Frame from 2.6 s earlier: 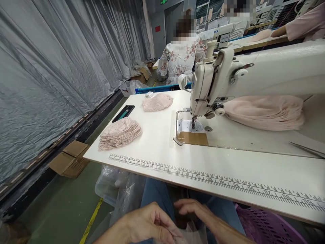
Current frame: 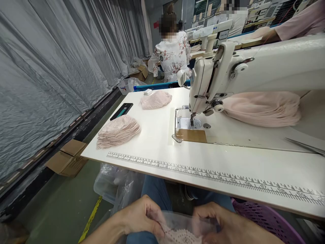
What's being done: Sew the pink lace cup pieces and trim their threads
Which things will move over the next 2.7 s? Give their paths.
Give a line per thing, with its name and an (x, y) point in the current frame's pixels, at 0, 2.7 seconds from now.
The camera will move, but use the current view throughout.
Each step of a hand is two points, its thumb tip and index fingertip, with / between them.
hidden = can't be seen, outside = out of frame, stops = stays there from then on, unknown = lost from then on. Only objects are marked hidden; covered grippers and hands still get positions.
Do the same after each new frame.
pink lace cup piece with sheer mesh lining: (181, 232) (177, 242)
left hand: (168, 241)/(166, 231) outside/(182, 241)
right hand: outside/(202, 240) outside

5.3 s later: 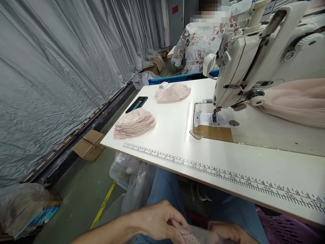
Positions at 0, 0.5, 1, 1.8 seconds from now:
left hand: outside/(194, 242) outside/(197, 241) (189, 234)/(189, 234) (177, 220)/(174, 223)

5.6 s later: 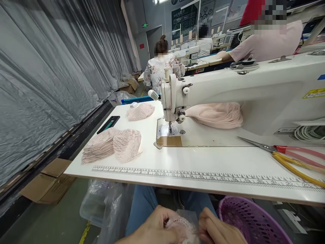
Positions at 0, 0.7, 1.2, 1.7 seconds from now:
pink lace cup piece with sheer mesh lining: (183, 229) (180, 238) stops
left hand: (191, 236)/(184, 240) (181, 225)/(166, 241) (181, 233)/(163, 243) (181, 230)/(162, 242)

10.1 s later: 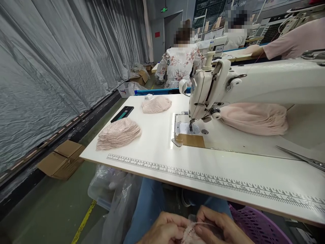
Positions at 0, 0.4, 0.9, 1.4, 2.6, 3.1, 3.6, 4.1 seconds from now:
pink lace cup piece with sheer mesh lining: (191, 235) (190, 229) (188, 228) (193, 235) (189, 242) (184, 243) outside outside
left hand: (183, 237)/(193, 232) (198, 243)/(199, 235) (187, 230)/(179, 230) (182, 237)/(182, 239) outside outside outside outside

